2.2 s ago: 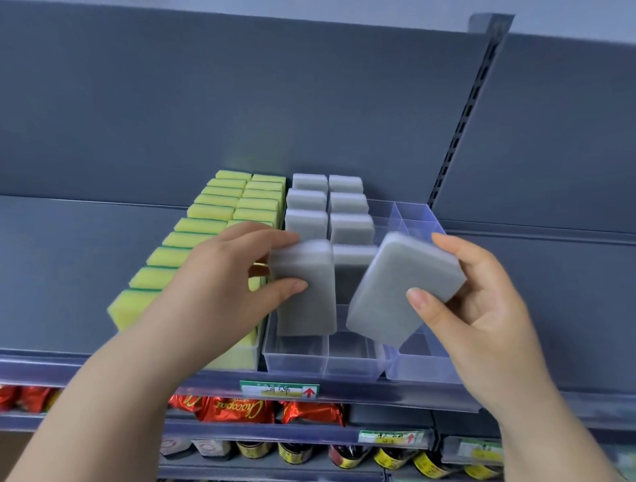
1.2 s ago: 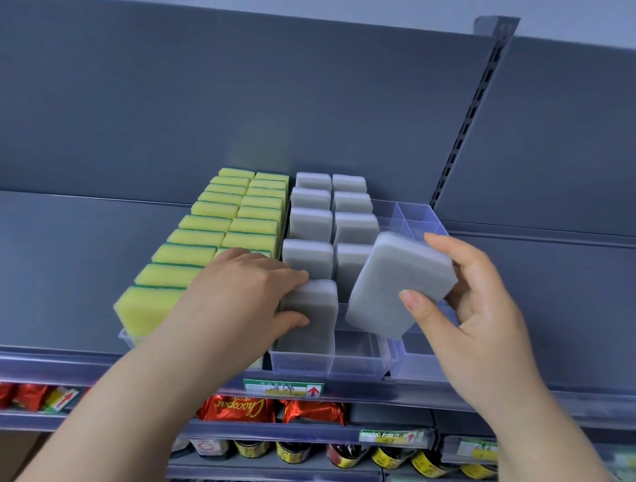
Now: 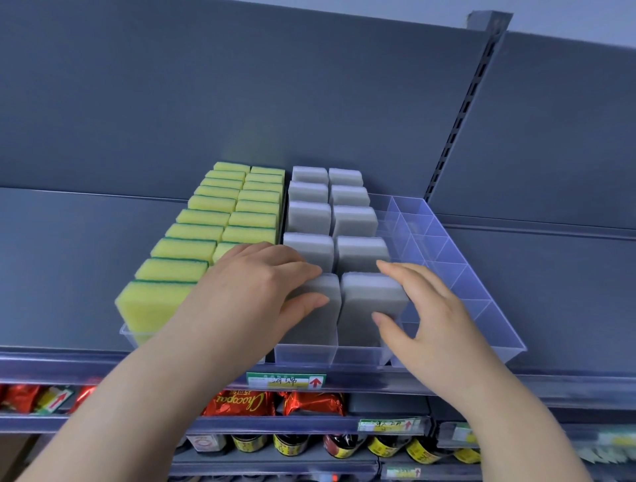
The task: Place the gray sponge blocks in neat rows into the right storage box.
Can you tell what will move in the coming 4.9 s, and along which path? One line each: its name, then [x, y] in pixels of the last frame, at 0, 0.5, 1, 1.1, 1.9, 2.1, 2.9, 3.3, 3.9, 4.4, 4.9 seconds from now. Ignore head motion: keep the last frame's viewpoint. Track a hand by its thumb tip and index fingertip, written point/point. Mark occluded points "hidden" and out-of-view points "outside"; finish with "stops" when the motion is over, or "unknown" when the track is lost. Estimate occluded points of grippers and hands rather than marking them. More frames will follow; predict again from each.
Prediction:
left hand: [321, 293]/[313, 279] [359, 286]/[344, 267] outside outside outside outside outside outside outside outside outside
right hand: [372, 312]/[367, 258] [382, 302]/[375, 241] outside outside outside outside outside outside outside outside outside

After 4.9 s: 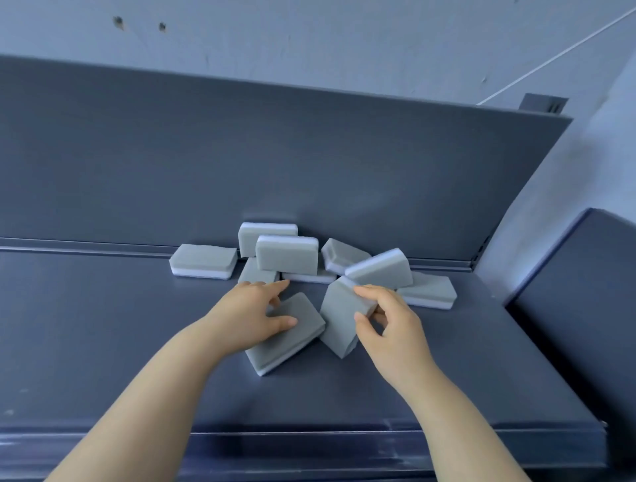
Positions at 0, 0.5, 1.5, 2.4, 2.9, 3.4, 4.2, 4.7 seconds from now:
gray sponge block: [285, 333] [283, 319] [284, 322] outside outside outside outside outside
gray sponge block: [345, 316] [363, 330] [346, 323] outside outside outside outside outside
left hand: [296, 314]/[290, 273] [287, 300]/[286, 263] [286, 307]/[283, 271] outside outside outside outside outside
right hand: [357, 316]/[351, 289] [368, 359]/[375, 291] [349, 324]/[367, 288] outside outside outside outside outside

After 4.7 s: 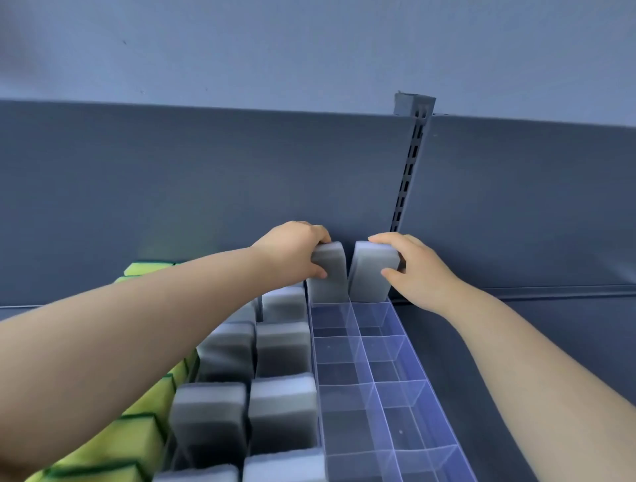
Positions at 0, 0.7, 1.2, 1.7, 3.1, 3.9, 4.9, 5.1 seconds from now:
gray sponge block: [327, 272] [336, 284] [337, 284] hidden hidden hidden hidden hidden
left hand: [325, 271]/[326, 242] [331, 289]/[332, 265] [342, 279]/[345, 251] [451, 323]/[453, 286] outside outside outside outside
right hand: [387, 268]/[368, 238] [378, 284]/[361, 258] [381, 277]/[368, 246] [465, 338]/[446, 293] outside outside outside outside

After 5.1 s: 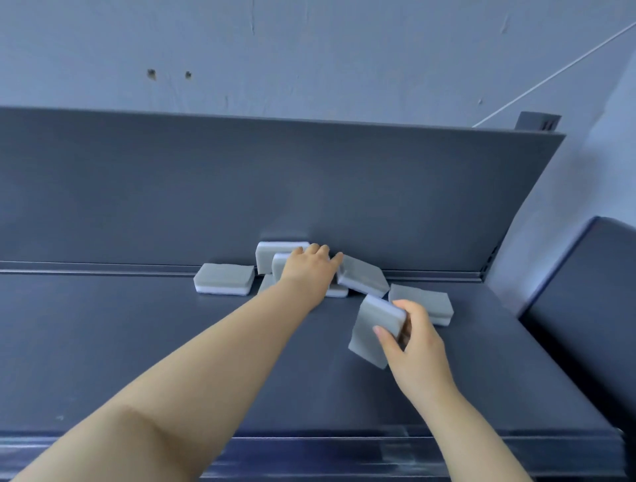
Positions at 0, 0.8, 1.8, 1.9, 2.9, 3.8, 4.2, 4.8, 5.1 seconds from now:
gray sponge block: [293, 267] [321, 318] [287, 336] [289, 323] outside outside outside outside outside
gray sponge block: [377, 331] [376, 333] [358, 337] [355, 335] outside outside outside outside outside
left hand: [312, 282]/[338, 244] [322, 312]/[321, 282] [295, 336]/[297, 304] [293, 322]/[287, 297] outside outside outside outside outside
right hand: [376, 327]/[389, 304] [380, 332]/[385, 307] [358, 342]/[361, 309] [356, 337]/[358, 304] outside outside outside outside outside

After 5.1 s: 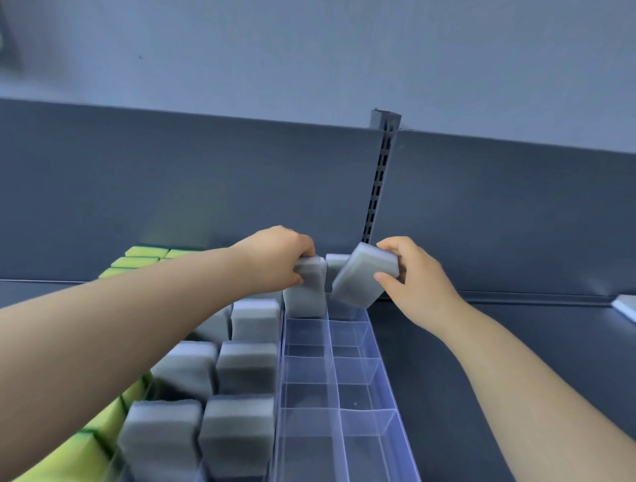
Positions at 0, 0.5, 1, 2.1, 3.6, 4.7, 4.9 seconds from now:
gray sponge block: [364, 275] [355, 284] [348, 298] [344, 292] stops
left hand: [301, 276]/[310, 256] [311, 289]/[319, 268] [310, 290]/[315, 272] outside outside outside outside
right hand: [378, 271]/[375, 247] [366, 277]/[356, 256] [356, 293]/[348, 273] outside outside outside outside

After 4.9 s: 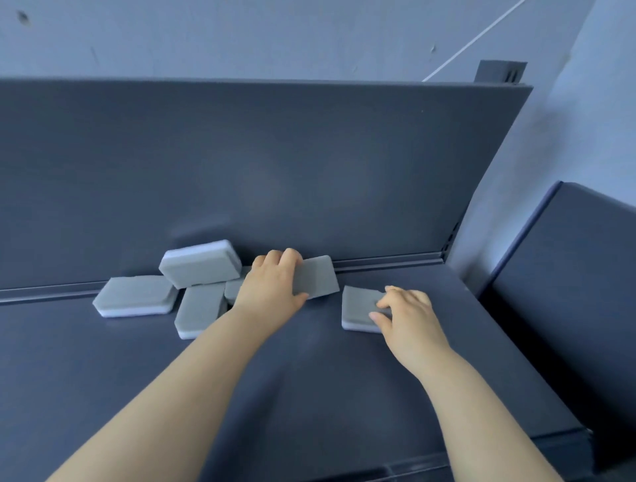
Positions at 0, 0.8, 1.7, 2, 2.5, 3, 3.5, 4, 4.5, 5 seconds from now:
gray sponge block: [309, 277] [264, 316] [180, 357] [29, 414] hidden hidden outside outside outside outside
gray sponge block: [368, 310] [347, 325] [263, 329] [137, 356] outside outside outside outside outside outside
left hand: [306, 290]/[298, 260] [263, 304]/[234, 245] [170, 339]/[170, 303] [26, 411]/[3, 361] unknown
right hand: [373, 307]/[379, 298] [363, 337]/[365, 300] [284, 336]/[288, 313] [153, 364]/[147, 322] unknown

